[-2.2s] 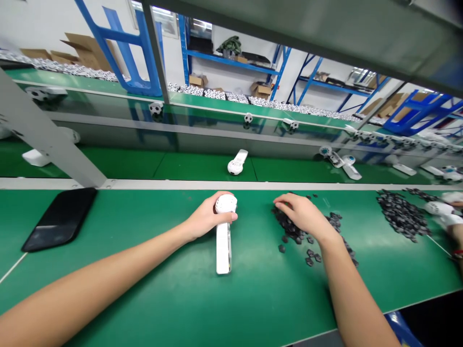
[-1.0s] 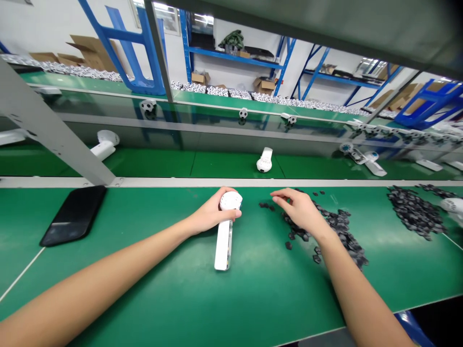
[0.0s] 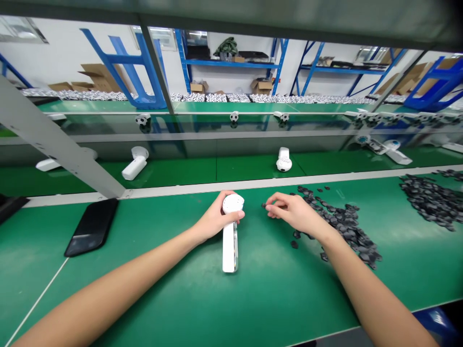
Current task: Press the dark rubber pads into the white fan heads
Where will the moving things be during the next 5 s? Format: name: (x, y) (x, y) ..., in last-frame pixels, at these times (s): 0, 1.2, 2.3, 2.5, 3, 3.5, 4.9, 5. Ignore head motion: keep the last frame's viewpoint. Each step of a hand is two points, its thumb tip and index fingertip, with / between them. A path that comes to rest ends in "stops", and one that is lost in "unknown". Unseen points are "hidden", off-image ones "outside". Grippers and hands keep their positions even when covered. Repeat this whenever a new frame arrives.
white handheld fan: (231, 231) (230, 227) (238, 220) (238, 219) (222, 217) (215, 220) (237, 203) (237, 203)
dark rubber pad: (265, 205) (253, 213) (252, 220) (252, 221) hidden hidden hidden hidden
dark rubber pad: hidden hidden hidden hidden (269, 205) (264, 205) (245, 218) (244, 217)
left hand: (246, 213)/(238, 198) (251, 222)/(242, 193) (261, 231)/(247, 199) (261, 233)/(247, 200) (248, 206)/(240, 195) (233, 191)/(231, 195) (246, 222)/(239, 197) (245, 223)/(240, 198)
right hand: (269, 208)/(267, 208) (256, 215)/(252, 215) (251, 221)/(264, 231) (251, 221)/(260, 231) (277, 194)/(273, 206) (266, 205)/(263, 204) (247, 217)/(248, 222) (247, 217)/(249, 222)

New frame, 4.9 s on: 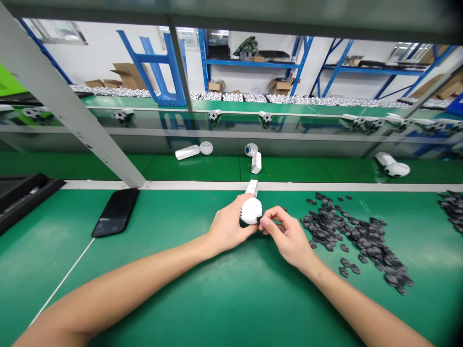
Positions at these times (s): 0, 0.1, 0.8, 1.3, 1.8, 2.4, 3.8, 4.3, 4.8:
white handheld fan: (251, 203) (251, 204) (255, 206) (248, 201) (246, 201) (246, 187) (246, 189) (249, 193) (254, 194)
dark rubber pad: hidden hidden hidden hidden hidden (269, 218) (264, 221) (257, 222) (259, 220)
left hand: (259, 224)/(254, 198) (259, 225)/(255, 198) (267, 236)/(258, 204) (255, 214)/(251, 199) (251, 207)/(250, 197) (254, 219)/(253, 194) (254, 219)/(254, 198) (255, 225)/(257, 203) (256, 228)/(261, 207)
right hand: (262, 219)/(262, 225) (262, 219)/(263, 224) (253, 226)/(268, 236) (295, 205)/(289, 205) (281, 214)/(279, 215) (270, 218)/(267, 217) (267, 225)/(262, 224) (260, 225)/(258, 227) (264, 222)/(258, 223)

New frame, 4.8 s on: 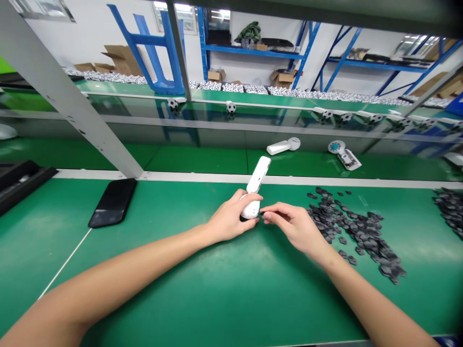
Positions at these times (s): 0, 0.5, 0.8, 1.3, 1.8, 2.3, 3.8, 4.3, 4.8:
white handheld fan: (255, 187) (258, 191) (259, 191) (273, 190) (270, 182) (262, 187) (251, 201) (202, 138) (219, 148)
dark rubber pad: hidden hidden hidden hidden (305, 213) (270, 214) hidden hidden hidden
left hand: (257, 220)/(262, 200) (256, 223)/(264, 205) (256, 223)/(263, 209) (257, 205)/(259, 204) (255, 207)/(243, 172) (258, 214)/(254, 193) (260, 222)/(255, 203) (202, 154)/(196, 150) (217, 177)/(218, 163)
right hand: (266, 214)/(260, 216) (256, 218)/(261, 221) (254, 218)/(267, 223) (301, 202)/(297, 205) (309, 214)/(310, 213) (273, 216)/(270, 216) (183, 202)/(192, 182) (307, 194)/(297, 194) (327, 186)/(322, 187)

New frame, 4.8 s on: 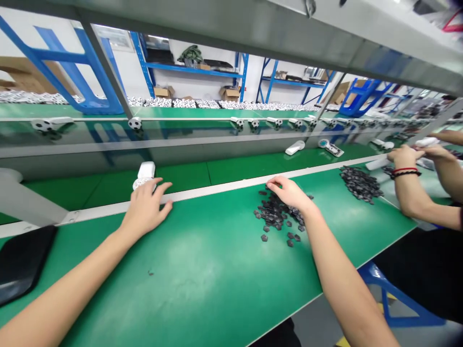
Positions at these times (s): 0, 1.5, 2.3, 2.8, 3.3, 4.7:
white handheld fan: (145, 175) (231, 179) stops
white handheld fan: outside outside outside outside (115, 172) (202, 251)
dark rubber pad: hidden hidden hidden (243, 244) (243, 247) (196, 236)
left hand: (170, 199)/(170, 185) (173, 207)/(176, 203) (207, 223)/(208, 223) (202, 221)/(208, 208) (122, 178)/(106, 163) (187, 219)/(190, 213)
right hand: (270, 184)/(268, 186) (229, 196)/(230, 207) (229, 217)/(229, 221) (247, 232)/(247, 231) (246, 237)/(254, 235) (199, 233)/(204, 236)

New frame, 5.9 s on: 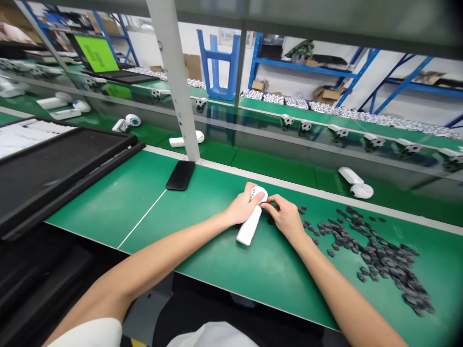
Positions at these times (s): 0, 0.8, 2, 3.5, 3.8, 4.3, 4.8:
white handheld fan: (252, 217) (250, 191) (275, 190) (275, 189) (266, 183) (264, 187) (266, 189)
dark rubber pad: hidden (279, 201) (279, 201) (277, 203) (276, 204) (266, 217) (264, 222)
left hand: (264, 194)/(260, 193) (261, 195)/(254, 191) (273, 226)/(264, 192) (265, 219)/(269, 189) (261, 211)/(256, 190) (262, 225)/(263, 195) (274, 231)/(265, 201)
right hand: (262, 205)/(266, 208) (274, 225)/(269, 224) (267, 214)/(271, 223) (279, 206)/(277, 202) (280, 204)/(276, 207) (266, 216)/(270, 220) (264, 219)/(272, 226)

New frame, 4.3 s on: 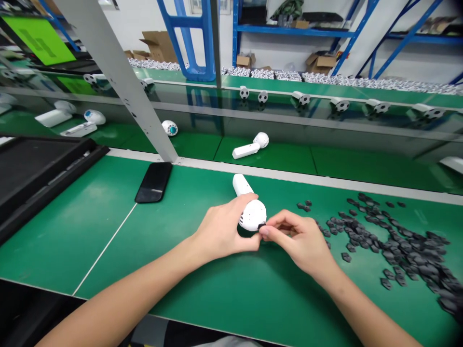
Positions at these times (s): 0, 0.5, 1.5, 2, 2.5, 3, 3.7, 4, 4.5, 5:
white handheld fan: (249, 204) (250, 208) (243, 200) (245, 195) (253, 196) (253, 198) (249, 194) (251, 190) (270, 202) (269, 205)
dark rubber pad: hidden hidden (301, 207) (269, 223) (264, 229) (261, 232) hidden hidden hidden hidden
dark rubber pad: hidden hidden hidden hidden hidden hidden (307, 209) (298, 201) (260, 226) hidden
left hand: (258, 237)/(256, 198) (274, 247)/(259, 206) (256, 218)/(250, 199) (262, 229)/(256, 204) (258, 235)/(267, 215) (274, 249)/(267, 223) (259, 224)/(262, 205) (259, 229)/(251, 188) (261, 235)/(263, 208) (256, 234)/(264, 211)
right hand: (262, 229)/(267, 232) (259, 232)/(271, 239) (303, 205)/(306, 207) (272, 224)/(270, 219) (263, 228)/(268, 234) (256, 233)/(271, 245) (308, 209)/(305, 209) (301, 199)/(297, 205) (260, 226)/(263, 230) (256, 225)/(260, 233)

